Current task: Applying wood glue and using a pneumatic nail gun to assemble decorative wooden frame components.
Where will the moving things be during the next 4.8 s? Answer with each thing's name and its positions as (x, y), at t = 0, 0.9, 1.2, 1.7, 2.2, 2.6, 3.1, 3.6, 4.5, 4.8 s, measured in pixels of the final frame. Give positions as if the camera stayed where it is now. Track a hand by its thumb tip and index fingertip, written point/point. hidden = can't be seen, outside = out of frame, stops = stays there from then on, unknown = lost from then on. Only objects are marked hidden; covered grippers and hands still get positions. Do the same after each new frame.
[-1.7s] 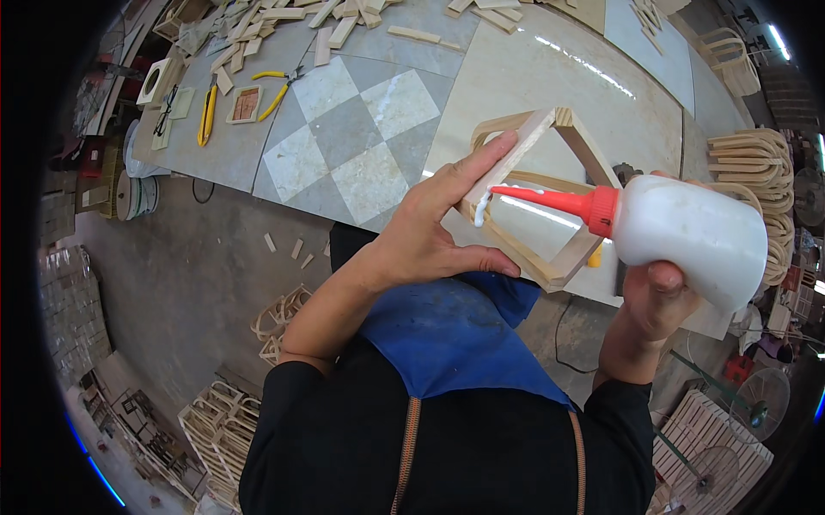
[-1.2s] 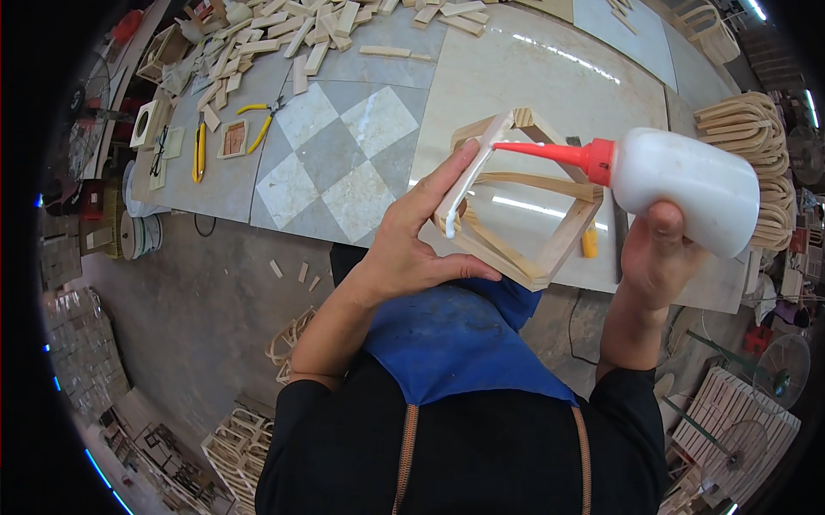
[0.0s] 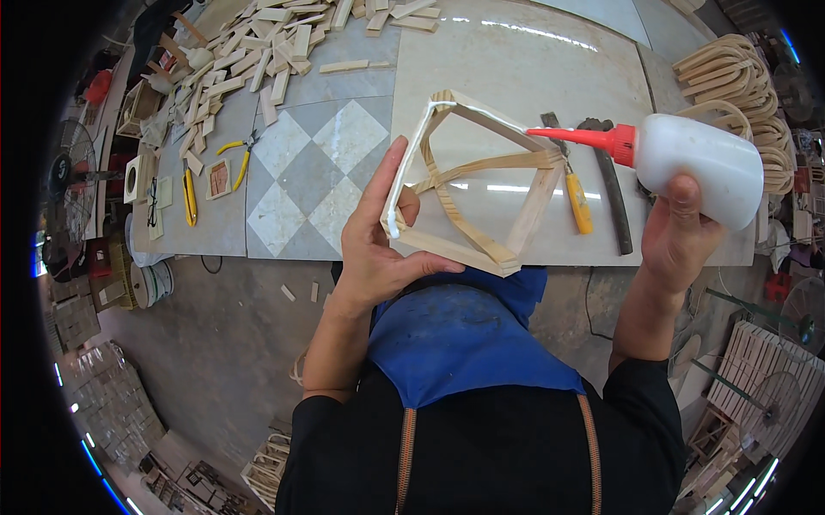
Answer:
white glue bottle with red nozzle: (687, 164) (692, 216) (685, 237) (669, 268) (653, 267) (646, 266) (585, 144) (527, 112) stops
square wooden frame with crossed arches: (474, 183) (457, 169) (459, 166) (462, 163) (490, 171) (508, 186) (386, 167) (388, 177) (382, 174) (400, 175)
square wooden panel with round hole: hidden hidden (685, 199) (685, 199) (685, 199) (685, 199) (685, 199) (685, 199) (689, 211) (707, 221)
left hand: (461, 273)/(403, 146) (454, 254)/(380, 136) (457, 251)/(384, 133) (461, 247)/(387, 127) (480, 259)/(419, 134) (503, 273)/(469, 154) (400, 240)/(317, 165) (395, 240)/(358, 223) (379, 241)/(347, 224) (409, 247)/(353, 185)
right hand: (678, 184)/(707, 141) (688, 240)/(717, 188) (675, 271)/(712, 206) (656, 317)/(691, 210) (636, 321)/(675, 199) (625, 327)/(668, 199) (611, 140)/(570, 134) (533, 125)/(502, 121) (677, 240)/(683, 225) (692, 239)/(700, 234)

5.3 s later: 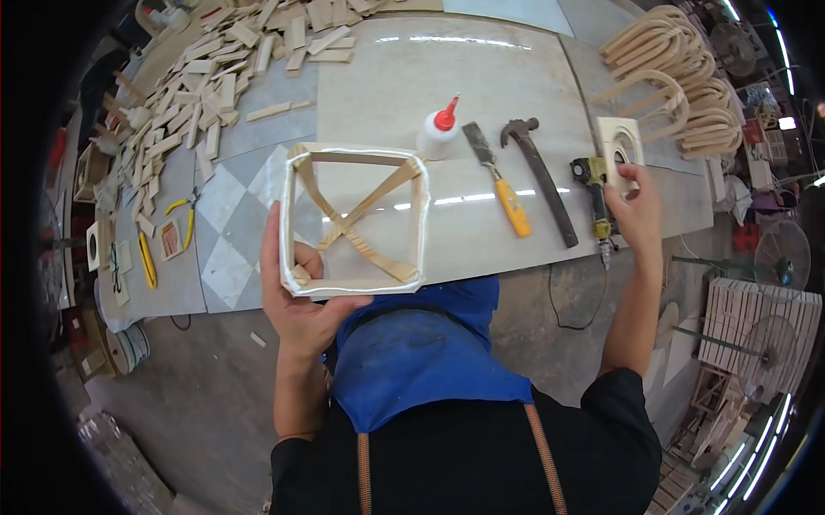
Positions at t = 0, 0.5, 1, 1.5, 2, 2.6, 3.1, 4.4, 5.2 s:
square wooden frame with crossed arches: (355, 221) (383, 205) (358, 208) (332, 211) (326, 204) (328, 207) (334, 216) (336, 241) (342, 241)
square wooden panel with round hole: (623, 154) (281, 271) (212, 300) (267, 245) (249, 268) (255, 258) (253, 257) (335, 265) (332, 275)
left hand: (379, 296)/(281, 207) (385, 289)/(305, 215) unknown
right hand: (614, 192)/(622, 172) (452, 299)/(419, 262) (429, 288)/(388, 262) (416, 280)/(433, 196) (384, 260)/(406, 190) (386, 261)/(403, 197) (390, 273)/(409, 212) (407, 291)/(382, 228) (415, 299)/(387, 240)

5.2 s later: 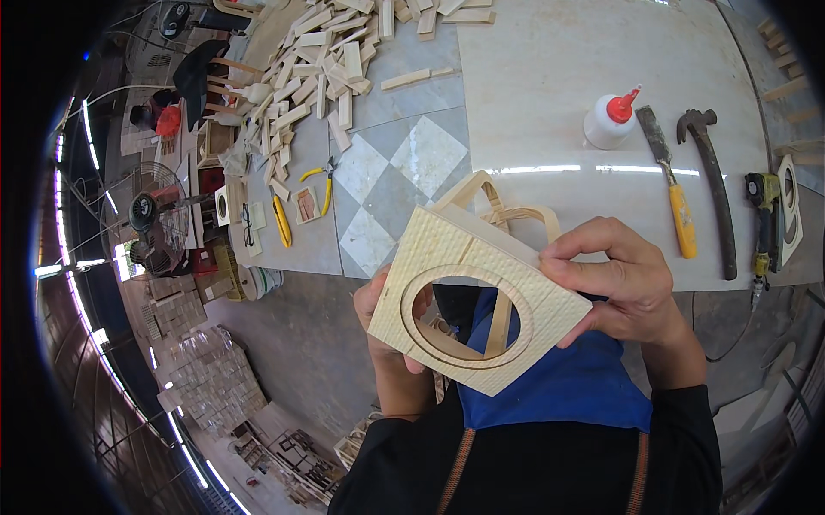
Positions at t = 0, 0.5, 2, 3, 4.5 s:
square wooden frame with crossed arches: (487, 257) (487, 247) (494, 307) (510, 280) (486, 251)
square wooden panel with round hole: (469, 306) (459, 292) (505, 304) (518, 269) (550, 253)
yellow-green pneumatic nail gun: (763, 206) (763, 206) (762, 191) (782, 193) (690, 353)
left hand: (408, 379)/(387, 274) (405, 379)/(399, 255) (466, 385)/(434, 277) (468, 368)/(429, 236) (545, 341)/(510, 227)
right hand: (554, 342)/(538, 280) (556, 271)/(549, 222) (758, 220)/(779, 209) (772, 215)/(780, 209) (664, 421)/(698, 333)

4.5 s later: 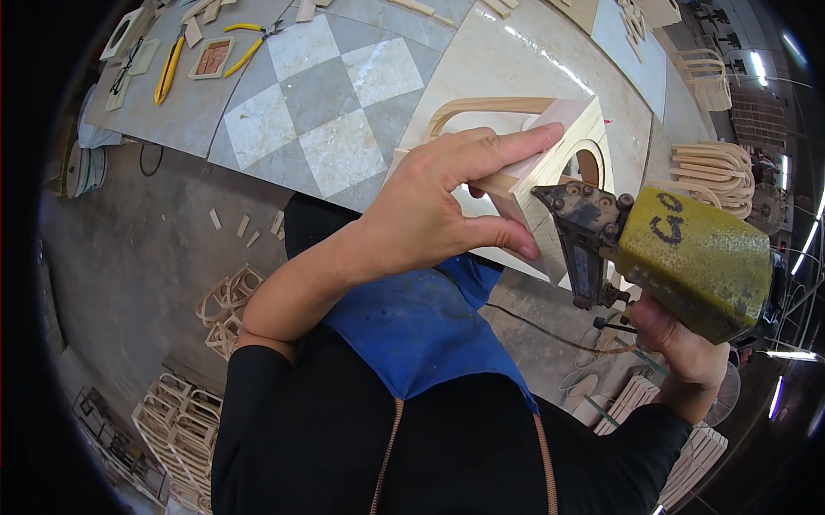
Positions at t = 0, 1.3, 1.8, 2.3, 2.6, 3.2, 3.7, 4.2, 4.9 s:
square wooden frame with crossed arches: (503, 154) (512, 126) (510, 117) (500, 120) (499, 121) (491, 123) (500, 105) (493, 107) (503, 135)
square wooden panel with round hole: (576, 174) (572, 131) (569, 126) (568, 130) (569, 133) (535, 98) (561, 110) (560, 114) (531, 110)
yellow-green pneumatic nail gun: (670, 251) (662, 227) (668, 228) (655, 221) (659, 225) (663, 209) (658, 207) (647, 203) (668, 212)
left hand: (516, 260)/(553, 142) (522, 215)/(511, 108) (522, 198)/(518, 106) (520, 207)/(519, 119) (522, 209)/(523, 123) (469, 133)/(451, 48) (513, 185)/(499, 86) (510, 194)/(505, 97) (470, 135)/(464, 41)
right hand: (636, 318)/(661, 250) (634, 278)/(636, 235) (639, 285)/(645, 236) (629, 288)/(635, 239) (640, 300)/(644, 254) (640, 274)/(644, 232) (635, 266)/(639, 225) (629, 260)/(640, 213) (646, 268)/(648, 225)

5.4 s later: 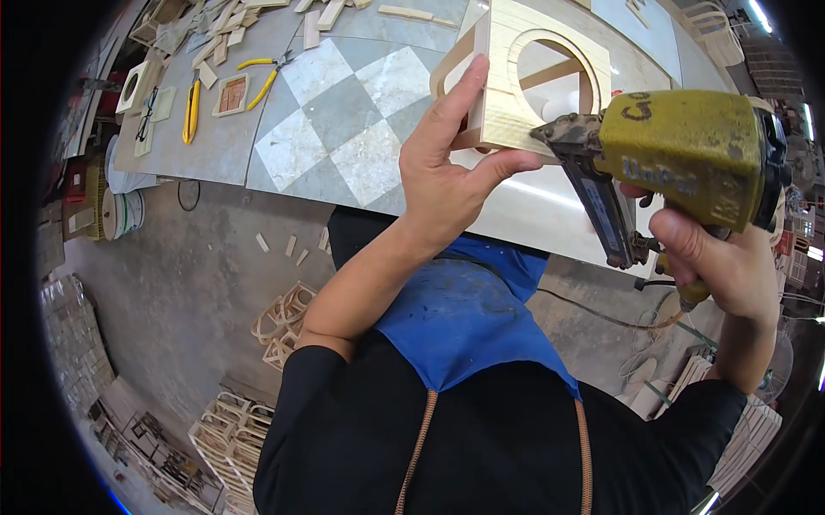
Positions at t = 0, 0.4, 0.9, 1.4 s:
square wooden frame with crossed arches: (483, 84) (487, 85) (492, 86) (384, 118)
square wooden panel with round hole: (547, 80) (555, 82) (560, 90) (380, 71)
yellow-green pneumatic nail gun: (664, 157) (664, 164) (664, 170) (620, 258)
left hand: (531, 169)/(478, 65) (541, 172)/(495, 70) (541, 182)/(504, 78) (325, 130)/(296, 78)
right hand: (654, 217)/(649, 163) (649, 224)/(650, 154) (641, 248)/(650, 162) (632, 294)/(639, 262)

